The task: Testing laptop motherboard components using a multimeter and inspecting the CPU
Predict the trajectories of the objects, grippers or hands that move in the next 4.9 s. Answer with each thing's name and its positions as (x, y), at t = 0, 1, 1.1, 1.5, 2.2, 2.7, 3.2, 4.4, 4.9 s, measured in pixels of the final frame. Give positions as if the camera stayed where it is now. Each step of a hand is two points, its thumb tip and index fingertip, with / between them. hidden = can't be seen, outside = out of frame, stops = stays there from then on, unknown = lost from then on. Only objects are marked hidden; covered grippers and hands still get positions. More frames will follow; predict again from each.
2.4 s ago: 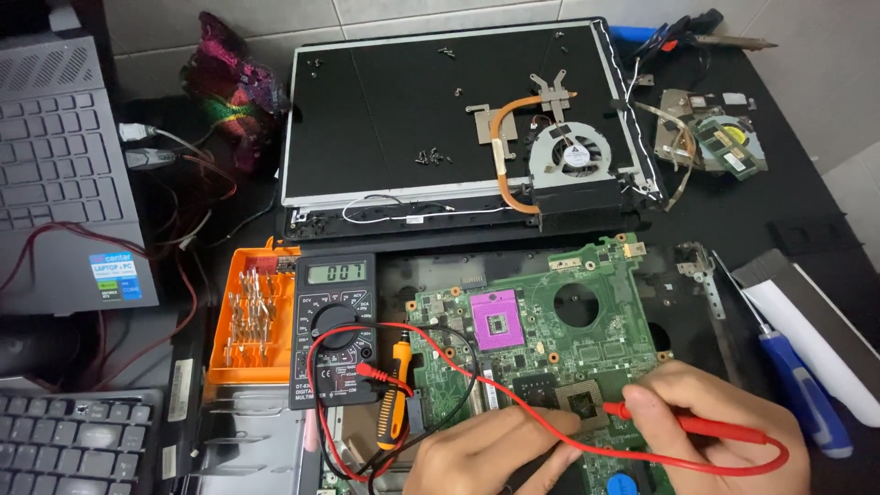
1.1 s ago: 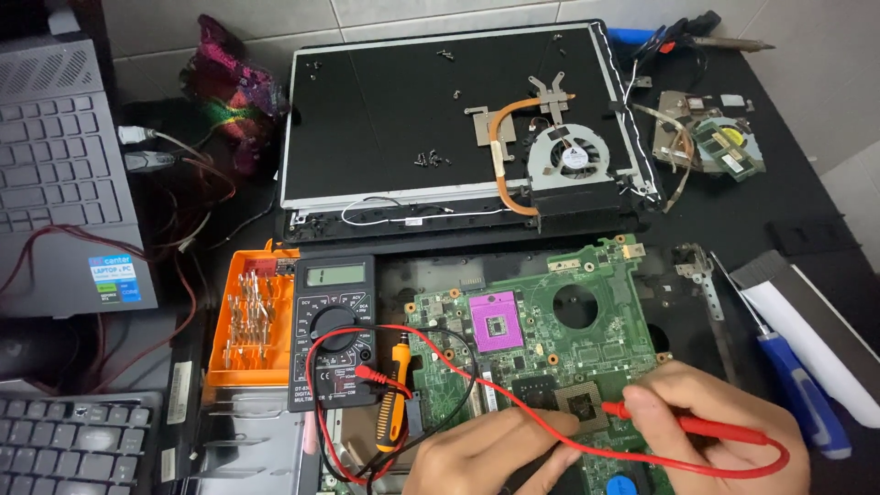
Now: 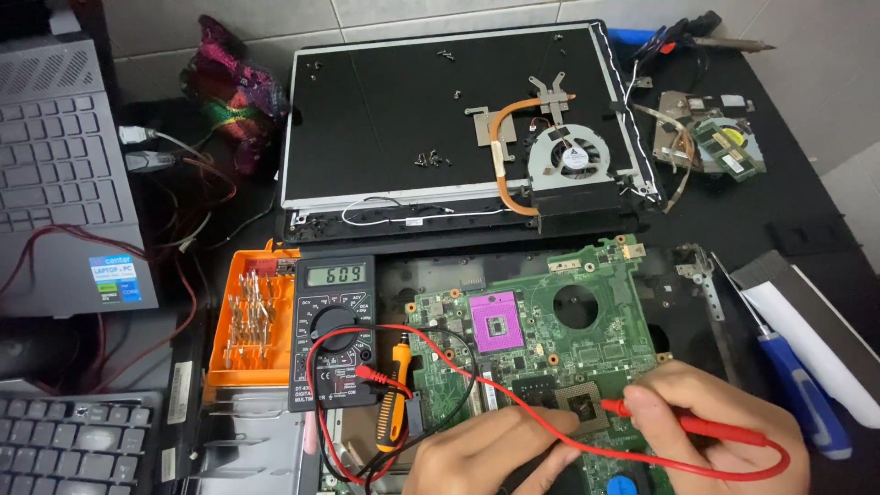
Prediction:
black test probe with lead: (525, 472) (507, 460) (505, 462) (514, 463) stops
left hand: (577, 442)/(576, 431) (549, 423)/(556, 426) (553, 426)/(559, 426) (562, 430)/(566, 428) stops
right hand: (634, 386)/(635, 421) (634, 383)/(637, 425) (638, 383)/(634, 417) (632, 387)/(638, 426) (623, 398)/(647, 453) (631, 390)/(637, 430) (630, 389)/(639, 443) (624, 391)/(629, 434) (625, 390)/(632, 434)

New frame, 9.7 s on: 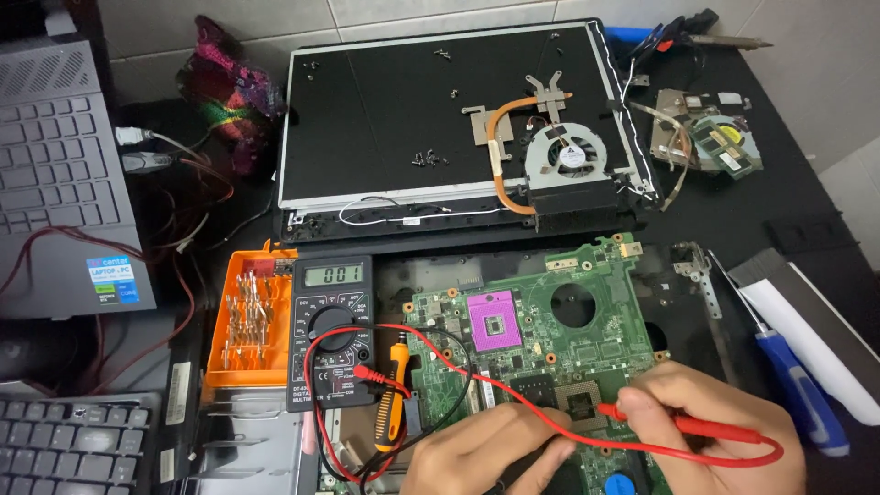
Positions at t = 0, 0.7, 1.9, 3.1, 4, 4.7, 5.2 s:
right hand: (629, 387)/(630, 427) (627, 390)/(631, 431) (634, 388)/(638, 435) (629, 391)/(637, 440) (629, 391)/(645, 440) (626, 391)/(643, 440) (627, 390)/(634, 435)

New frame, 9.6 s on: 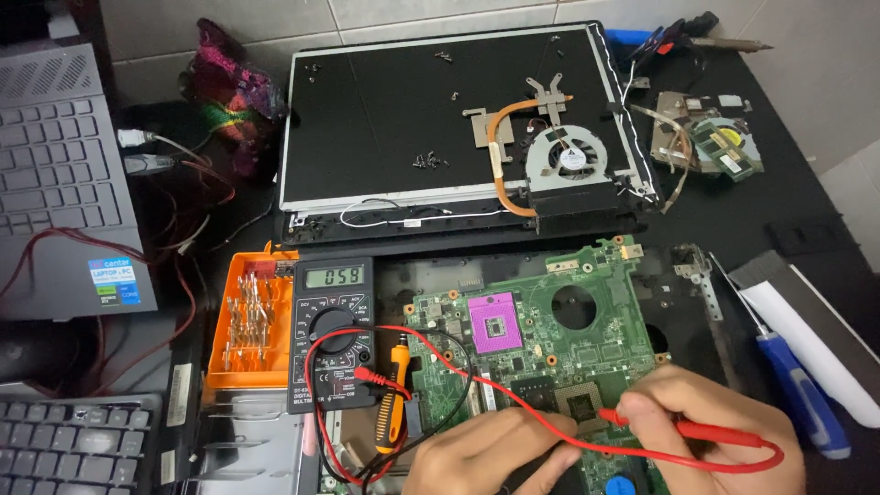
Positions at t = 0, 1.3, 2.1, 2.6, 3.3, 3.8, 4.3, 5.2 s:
right hand: (629, 392)/(629, 433) (629, 394)/(651, 448) (630, 400)/(628, 437) (629, 397)/(623, 434) (626, 395)/(640, 445) (630, 395)/(642, 448) (628, 394)/(657, 456) (628, 393)/(642, 439)

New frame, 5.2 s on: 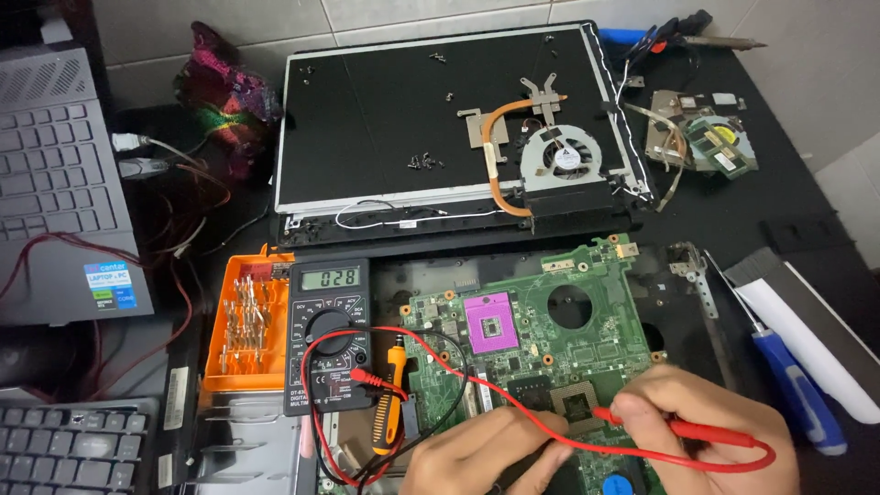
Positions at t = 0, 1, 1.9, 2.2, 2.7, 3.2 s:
black digital multimeter: (327, 336) (327, 336) (327, 336) (327, 336) (327, 333) (428, 226)
red test probe with lead: (672, 426) (670, 453) (411, 359) (379, 293) (367, 304) hidden
left hand: (568, 438)/(565, 439) (574, 470)/(582, 442) outside/(374, 475) (272, 347)/(271, 332) (272, 355)/(279, 332) (125, 382)/(178, 333)
right hand: (623, 392)/(638, 438) (615, 450)/(597, 430) (369, 351)/(416, 413) (341, 286)/(384, 322) (304, 310)/(331, 302) (441, 174)/(450, 219)

